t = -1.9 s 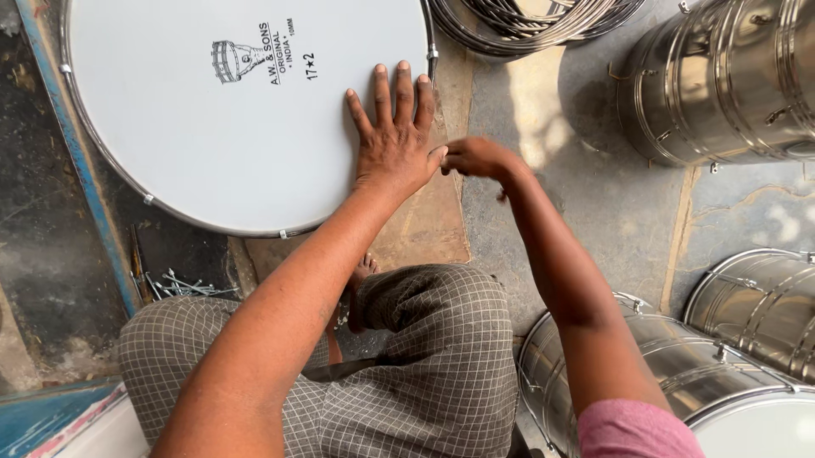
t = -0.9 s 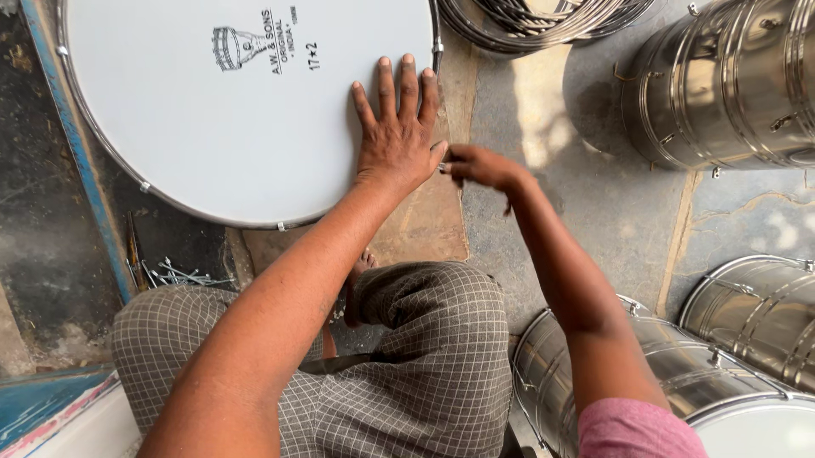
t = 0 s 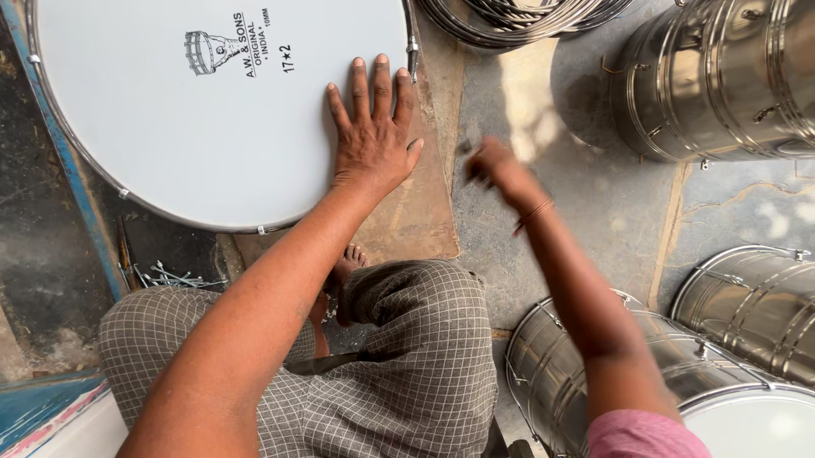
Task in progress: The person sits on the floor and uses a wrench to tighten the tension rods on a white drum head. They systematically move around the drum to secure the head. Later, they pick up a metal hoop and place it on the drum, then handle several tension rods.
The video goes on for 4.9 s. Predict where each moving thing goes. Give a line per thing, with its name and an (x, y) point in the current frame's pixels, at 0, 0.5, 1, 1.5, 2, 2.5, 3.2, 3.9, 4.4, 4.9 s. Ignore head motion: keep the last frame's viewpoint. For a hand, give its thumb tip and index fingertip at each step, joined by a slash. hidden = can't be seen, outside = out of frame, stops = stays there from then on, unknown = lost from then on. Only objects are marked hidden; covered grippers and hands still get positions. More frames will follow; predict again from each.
steel drum with white head: (223, 70) (227, 72) (226, 66) (225, 73) (222, 60) (223, 73) (222, 67) (218, 76) (216, 78) (229, 120)
small steel wrench: (466, 148) (365, 230) (364, 230) (364, 230) (365, 226) (366, 222) (390, 198) (373, 228) hidden hidden
left hand: (422, 143)/(402, 73) (417, 141)/(400, 72) (421, 147)/(401, 74) (415, 141)/(399, 71) (418, 144)/(401, 70) (414, 140)/(400, 70) (417, 140)/(402, 65) (411, 139)/(398, 67) (402, 143)/(394, 71) (380, 103)/(329, 41)
right hand: (479, 145)/(465, 157) (359, 212)/(354, 206) (425, 160)/(429, 164) (361, 205)/(354, 203) (419, 161)/(423, 162) (360, 200)/(354, 198) (391, 197)/(387, 203) (367, 209)/(363, 200) (422, 160)/(425, 161) (486, 269)/(487, 272)

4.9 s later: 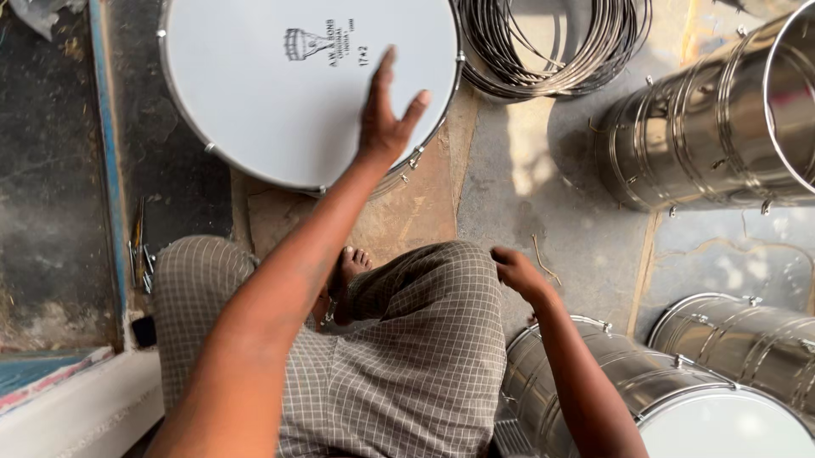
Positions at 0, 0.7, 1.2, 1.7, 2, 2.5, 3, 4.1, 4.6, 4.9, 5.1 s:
steel drum with white head: (309, 70) (309, 70) (356, 105) (356, 80) (340, 102) (314, 58) (314, 58) (313, 54) stops
small steel wrench: hidden (548, 232) (541, 253) (463, 143) (490, 121) (455, 204) (406, 206) (400, 209) (451, 169) (417, 198) (410, 198)
left hand: (427, 95)/(389, 46) (350, 209)/(303, 152) (277, 168)/(215, 158) (277, 146)/(266, 151) (343, 239)/(324, 231) (400, 188)/(345, 137) (476, 122)/(451, 60) (463, 127)/(463, 77) stops
right hand: (488, 262)/(487, 266) (553, 252)/(542, 234) (539, 267)/(538, 264) (438, 150)/(453, 150) (466, 130)/(483, 138) (454, 206)/(456, 208) (403, 204)/(404, 202) (404, 196)/(400, 185) (451, 169)/(452, 171) (416, 205)/(415, 200) (403, 197)/(398, 182)

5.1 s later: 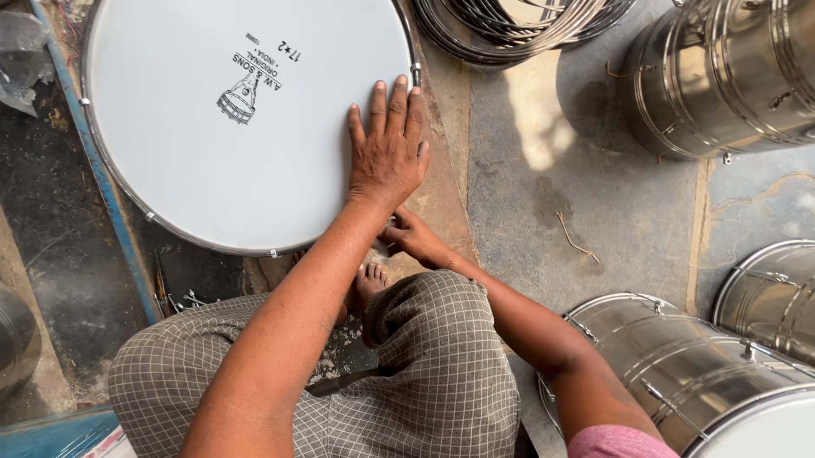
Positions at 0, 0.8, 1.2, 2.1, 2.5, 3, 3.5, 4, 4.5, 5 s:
steel drum with white head: (251, 95) (246, 98) (246, 97) (221, 92) (230, 98) (222, 99) (161, 171) (161, 171) (161, 171) (202, 91)
small steel wrench: (388, 226) (383, 242) (419, 214) (507, 144) (403, 227) hidden hidden hidden (506, 264) (520, 260)
left hand: (425, 145)/(414, 90) (424, 142)/(412, 88) (428, 150)/(415, 93) (413, 143)/(405, 89) (411, 142)/(402, 88) (412, 147)/(405, 94) (374, 231)/(333, 184) (352, 229)/(293, 182) (328, 269)/(280, 218) (347, 252)/(298, 201)
right hand: (378, 228)/(374, 209) (384, 230)/(380, 223) (429, 188)/(436, 190) (495, 148)/(493, 157) (399, 231)/(391, 232) (412, 202)/(413, 207) (512, 284)/(515, 291) (514, 281)/(511, 284) (502, 277)/(506, 269) (478, 240)/(484, 228)

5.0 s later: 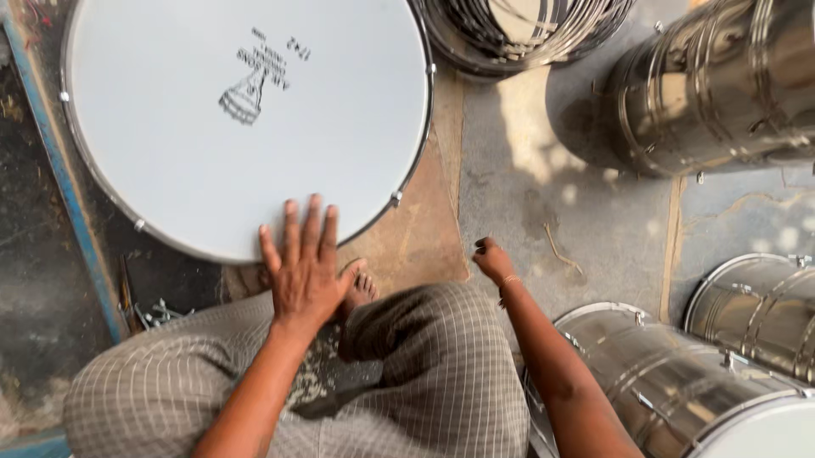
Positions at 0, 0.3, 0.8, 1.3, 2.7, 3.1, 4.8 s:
steel drum with white head: (247, 99) (246, 94) (260, 113) (417, 123) (330, 183) (360, 188) (360, 188)
white SNBK drum head: (762, 430) (762, 430) (762, 430) (762, 430) (762, 430) (762, 430) (801, 440)
left hand: (360, 264)/(320, 212) (333, 221)/(331, 191) (84, 94)/(76, 81) (285, 210)/(290, 211) (220, 227)/(227, 227) (253, 222)/(255, 224) (232, 218)/(235, 218)
right hand: (471, 252)/(476, 241) (416, 214)/(418, 214) (428, 138)/(432, 119) unknown

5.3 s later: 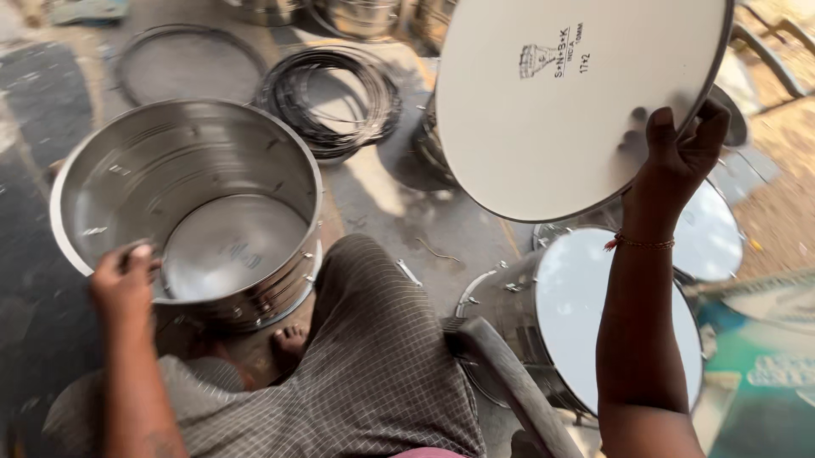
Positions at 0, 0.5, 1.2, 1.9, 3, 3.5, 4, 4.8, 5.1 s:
steel drum with white head: (191, 210) (202, 310) stops
white SNBK drum head: (579, 76) (185, 189) (212, 206) (217, 211) (224, 203) stops
metal hoop: hidden hidden hidden hidden hidden hidden hidden (110, 114) (199, 210)
left hand: (143, 253)/(145, 248) (69, 256)/(81, 256) (108, 278)/(106, 285) (111, 277)/(111, 279) (243, 250)/(201, 226) (229, 286)/(203, 269) (243, 262)/(204, 238) outside (59, 267)/(55, 254)
right hand: (657, 111)/(678, 107) (349, 160)/(348, 150) (341, 174)/(346, 166) (346, 176)/(346, 172) (358, 165)/(356, 158) (341, 126)/(340, 126) unknown

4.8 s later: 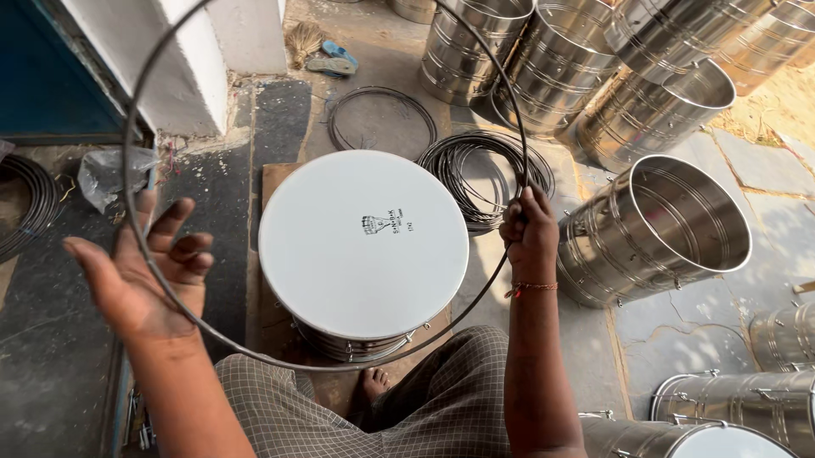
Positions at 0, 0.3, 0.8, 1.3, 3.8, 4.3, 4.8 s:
metal hoop: (326, 153) (332, 238) (335, 261) (332, 249) (500, 295) stops
metal hoop: hidden hidden hidden hidden (470, 167) (513, 111) (388, 144)
left hand: (75, 248)/(164, 198) (194, 246)/(194, 233) (214, 275)/(208, 269) (206, 277)/(198, 271) (342, 327)/(325, 291) (356, 300)/(338, 261) (235, 226)/(255, 203)
right hand: (528, 187)/(523, 177) (471, 229)/(468, 220) (454, 240)/(457, 230) (452, 234)/(452, 225) (452, 180)/(456, 178) (560, 78)/(557, 88) (543, 162)/(535, 159)

